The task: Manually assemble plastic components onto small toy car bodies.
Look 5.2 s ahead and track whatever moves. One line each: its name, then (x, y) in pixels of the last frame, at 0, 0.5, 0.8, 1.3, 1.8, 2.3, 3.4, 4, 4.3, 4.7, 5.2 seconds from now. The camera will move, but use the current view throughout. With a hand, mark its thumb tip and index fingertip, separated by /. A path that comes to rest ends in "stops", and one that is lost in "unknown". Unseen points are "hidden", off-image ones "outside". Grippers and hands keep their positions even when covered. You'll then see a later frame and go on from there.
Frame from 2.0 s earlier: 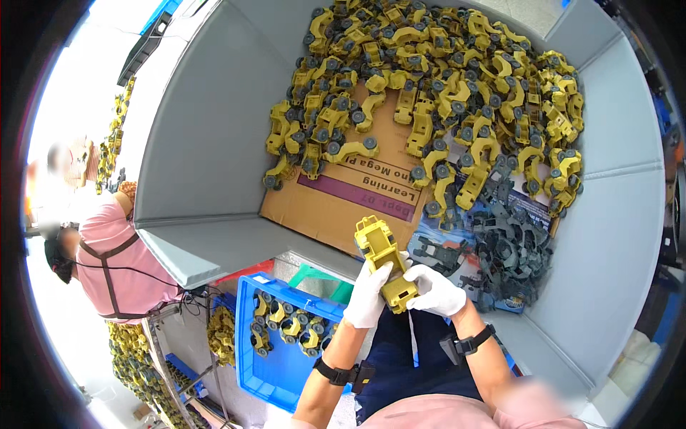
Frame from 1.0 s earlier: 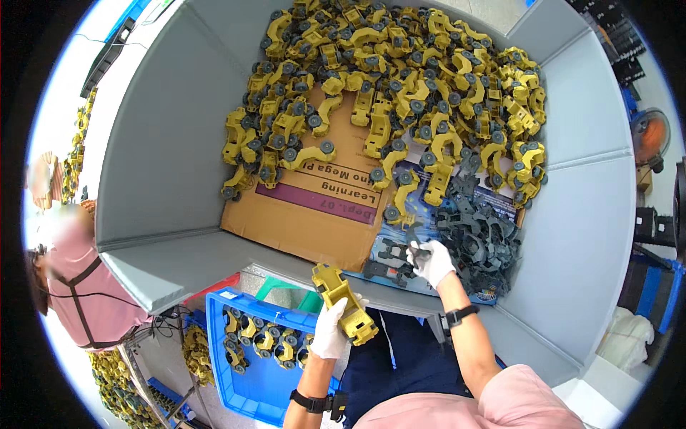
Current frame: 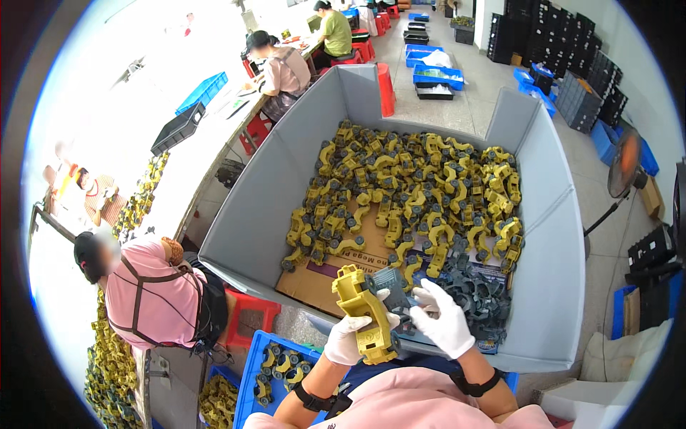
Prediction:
yellow toy car body: (364, 314) (371, 326) (368, 330) (373, 326) (367, 323) (364, 326) (372, 344) (369, 349) (366, 361) (357, 365) (355, 365)
gray plastic car shell: (392, 290) (426, 307) (411, 318) (397, 332) (398, 331) (392, 335) (405, 351) (401, 354) (396, 362) (379, 363) (377, 361)
left hand: (367, 322)/(385, 295) (377, 330)/(389, 303) (349, 318)/(377, 305) (370, 333)/(367, 294) (371, 341)/(357, 286) (363, 345)/(352, 289) (374, 360)/(365, 314) (373, 362)/(362, 319) (369, 377)/(360, 334) (367, 385)/(353, 344) (364, 386)/(352, 342)
right hand: (415, 313)/(424, 282) (436, 318)/(433, 280) (413, 335)/(419, 293) (401, 347)/(403, 306) (402, 346)/(402, 307) (397, 352)/(399, 309) (408, 374)/(398, 327) (405, 376)/(395, 331) (400, 382)/(392, 337) (385, 383)/(383, 344) (384, 381)/(375, 344)

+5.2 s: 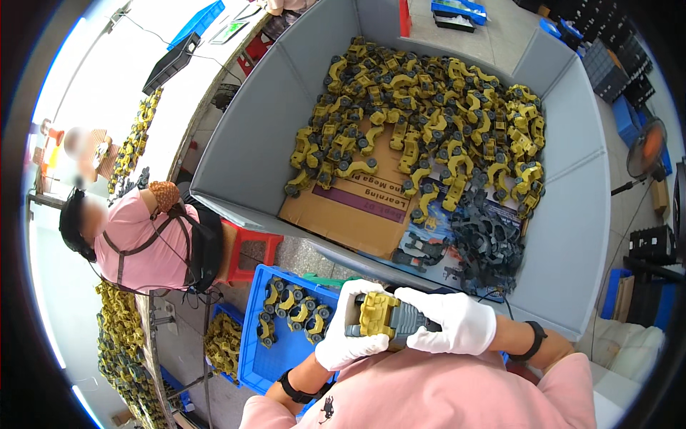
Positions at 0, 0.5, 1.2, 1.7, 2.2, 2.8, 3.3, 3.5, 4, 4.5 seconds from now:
yellow toy car body: (378, 319) (379, 278) (388, 250) (391, 248) (363, 257) (340, 311) (292, 356) (289, 356) (297, 358) (300, 347)
gray plastic car shell: (412, 320) (389, 259) (403, 236) (398, 232) (370, 267) (338, 305) (290, 362) (287, 363) (298, 364) hidden
left hand: (389, 347)/(375, 289) (349, 257)/(370, 235) (356, 200)/(381, 203) (358, 210)/(379, 209) (375, 267)/(355, 246) (341, 309)/(343, 298) (280, 364)/(290, 348) (278, 365)/(286, 349) (296, 360)/(297, 352) (299, 349)/(300, 344)
right hand: (412, 341)/(403, 293) (392, 263)/(388, 227) (414, 212)/(398, 206) (413, 220)/(397, 234) (382, 259)/(375, 245) (368, 288)/(367, 283) (400, 283)/(400, 288) (402, 286)/(403, 292) (383, 302)/(388, 307) (390, 308)/(394, 311)

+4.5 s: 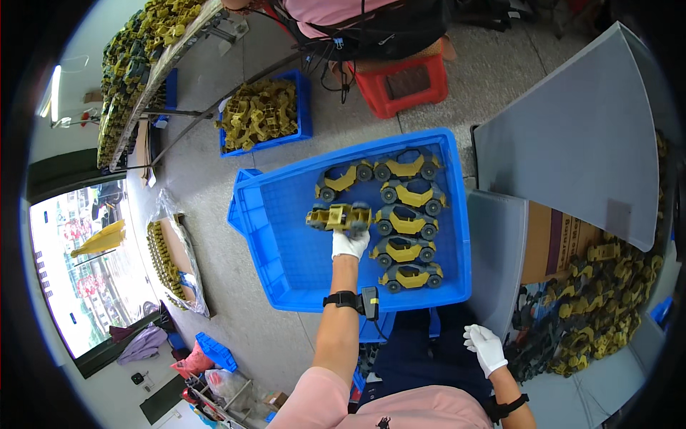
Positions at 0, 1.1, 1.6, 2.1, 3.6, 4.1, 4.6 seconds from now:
yellow toy car body: (340, 218) (336, 217) (337, 211) (324, 200) hidden (355, 208) (355, 208)
yellow toy car body: hidden hidden hidden hidden (575, 299) (598, 356) (581, 393)
gray plastic car shell: hidden hidden hidden hidden (539, 335) (576, 375) (590, 379)
left hand: (337, 219)/(344, 216) (325, 221)/(325, 212) (330, 222)/(333, 219) (342, 206)/(345, 202) (556, 302)/(560, 288) (577, 357)/(581, 328) (568, 389)/(581, 361)
right hand: (473, 328)/(467, 328) (471, 328)/(464, 327) (466, 329)/(459, 328) (476, 330)/(466, 329) (542, 335)/(548, 332) (584, 364)/(591, 361) (571, 388)/(600, 378)

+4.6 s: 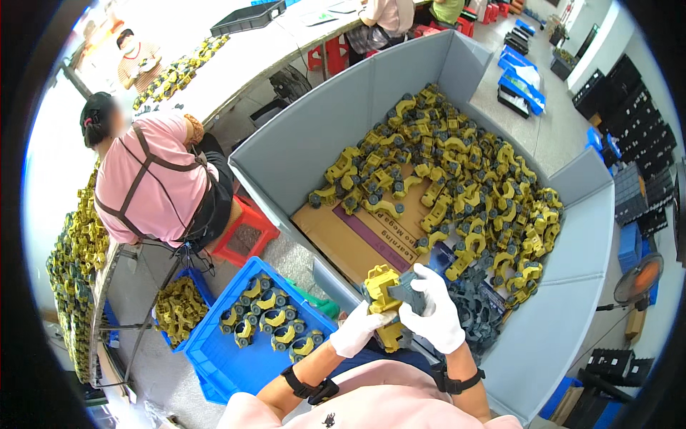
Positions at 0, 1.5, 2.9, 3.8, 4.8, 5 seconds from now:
yellow toy car body: (385, 308) (379, 330) (360, 336) (366, 359) (372, 352) (387, 331)
gray plastic car shell: (408, 294) (410, 363) (388, 367) (390, 378) (391, 357) (403, 314)
left hand: (394, 316)/(399, 293) (387, 352)/(382, 300) (377, 341)/(376, 305) (365, 362)/(374, 325) (361, 344)/(373, 314) (363, 285)/(401, 288)
right hand: (404, 313)/(417, 284) (405, 380)/(420, 355) (383, 386)/(387, 370) (387, 395)/(391, 376) (389, 373)/(394, 344) (401, 331)/(411, 289)

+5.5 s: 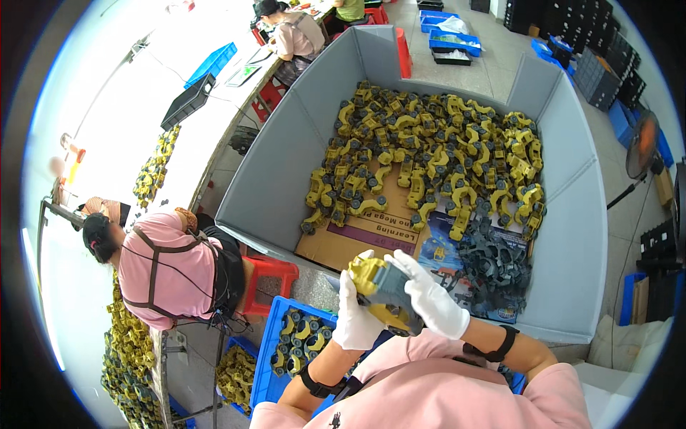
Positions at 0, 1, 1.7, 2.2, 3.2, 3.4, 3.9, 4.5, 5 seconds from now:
yellow toy car body: (381, 294) (351, 313) (337, 344) (327, 385) (315, 385) (314, 382) (312, 377) stops
gray plastic car shell: (396, 286) (356, 302) (344, 337) (329, 388) hidden hidden hidden hidden hidden
yellow toy car body: (423, 213) (423, 213) (423, 213) (423, 213) (423, 213) (423, 213) (423, 213) (426, 208) (397, 268)
left hand: (338, 271)/(375, 255) (378, 322)/(352, 304) (361, 356)/(337, 340) (320, 378)/(325, 378) (328, 379)/(331, 378) (316, 387)/(319, 392) (375, 312)/(367, 305) (409, 278)/(405, 273) (402, 274)/(393, 271)
right hand: (403, 290)/(399, 252) (358, 280)/(347, 291) (335, 321)/(334, 331) (335, 347)/(340, 347) (389, 330)/(392, 336) (407, 312)/(404, 314) (442, 292)/(440, 289) (415, 218)/(429, 220) (397, 285)/(397, 282)

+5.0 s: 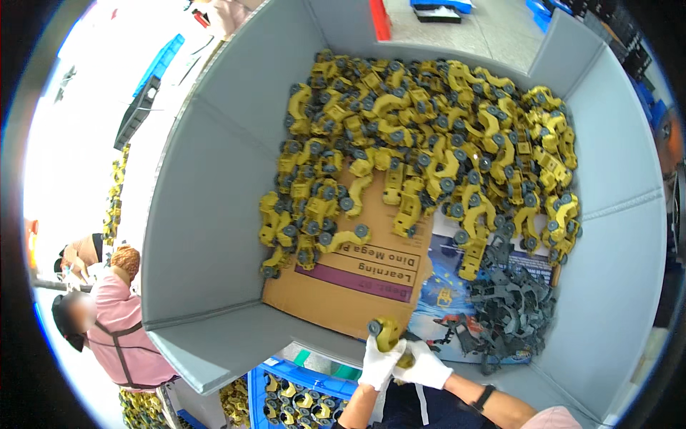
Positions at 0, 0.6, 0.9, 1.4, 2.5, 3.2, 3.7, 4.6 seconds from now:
yellow toy car body: (390, 341) (352, 370) (349, 410) outside outside outside outside outside
gray plastic car shell: (420, 342) (414, 334) (421, 336) outside outside outside outside outside
left hand: (397, 342)/(385, 332) (354, 381)/(367, 377) (339, 402)/(358, 381) outside outside outside outside outside
right hand: (391, 368)/(391, 355) (419, 338)/(426, 335) (419, 336)/(416, 329) outside outside outside outside outside

